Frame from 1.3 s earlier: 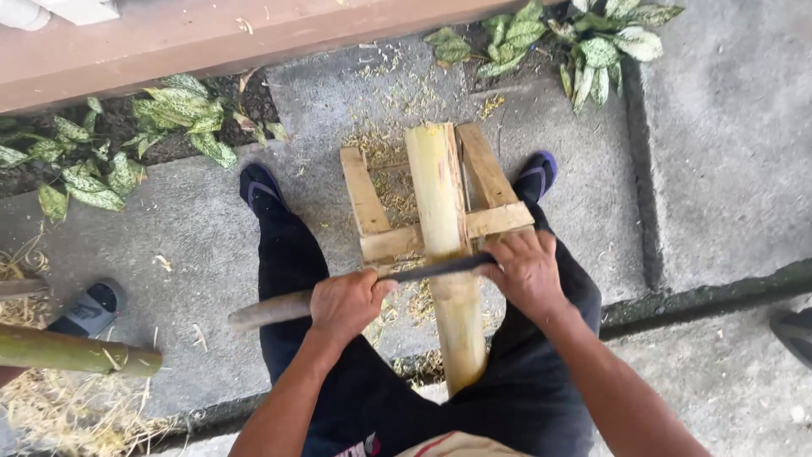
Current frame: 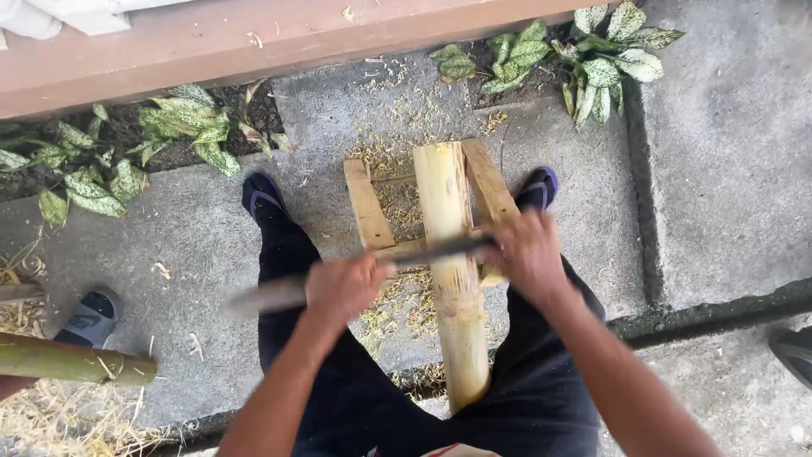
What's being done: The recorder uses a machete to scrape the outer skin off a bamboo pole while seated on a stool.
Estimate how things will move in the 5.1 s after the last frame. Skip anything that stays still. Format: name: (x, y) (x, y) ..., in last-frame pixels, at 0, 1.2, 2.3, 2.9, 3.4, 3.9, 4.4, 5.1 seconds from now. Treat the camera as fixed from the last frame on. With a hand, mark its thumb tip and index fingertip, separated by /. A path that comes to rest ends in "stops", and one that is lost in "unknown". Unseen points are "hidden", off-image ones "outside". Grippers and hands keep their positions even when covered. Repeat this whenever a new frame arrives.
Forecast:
machete with wooden handle: (393, 260) (400, 212) (412, 226) (405, 210) (407, 209) (405, 196) (397, 169) (409, 196)
left hand: (394, 267)/(370, 274) (359, 227)/(334, 220) (362, 192)/(349, 189) (363, 220)/(342, 217) (363, 216)/(340, 222) (365, 207)/(342, 211) (354, 196)/(337, 190) (349, 173)/(340, 169)
right hand: (474, 253)/(486, 226) (511, 177)/(505, 153) (523, 164)/(511, 151) (519, 164)/(509, 155) (522, 162)/(514, 151) (524, 155)/(513, 144) (522, 155)/(515, 147) (537, 153)/(528, 139)

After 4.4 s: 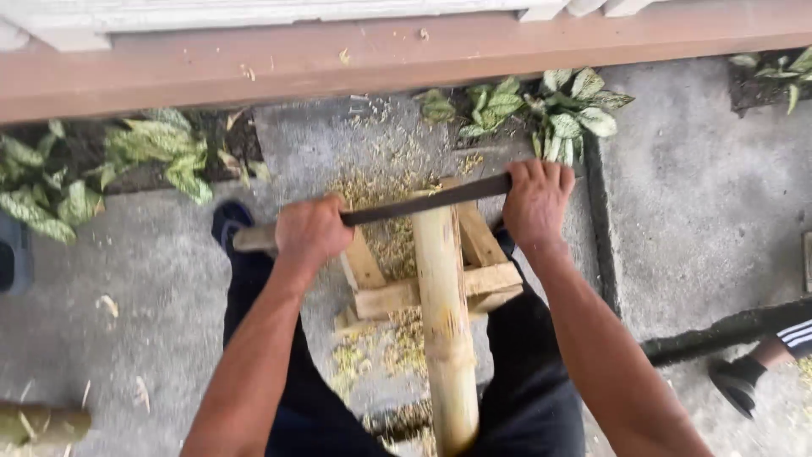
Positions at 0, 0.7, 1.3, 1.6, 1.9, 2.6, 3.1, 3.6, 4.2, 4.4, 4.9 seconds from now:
machete with wooden handle: (400, 209) (411, 236) (410, 229) (413, 233) (411, 246) (405, 218) (407, 236) (421, 233) (361, 201) (303, 242) (327, 317)
left hand: (355, 234)/(337, 228) (352, 211)/(343, 206) (368, 235)/(346, 228) (368, 238)/(345, 241) (357, 255)/(345, 249) (374, 233)/(344, 233) (367, 239)/(353, 234) (367, 240)/(350, 241) (338, 239)/(321, 237) (285, 303)/(262, 303) (343, 396)/(341, 397)
right hand: (520, 203)/(513, 194) (534, 202)/(525, 187) (529, 202)/(521, 188) (528, 203)/(523, 191) (521, 223)/(515, 210) (513, 201)/(509, 192) (519, 219)/(510, 202) (530, 196)/(521, 184) (494, 179)/(509, 135) (452, 208)/(457, 197) (439, 326)/(431, 290)

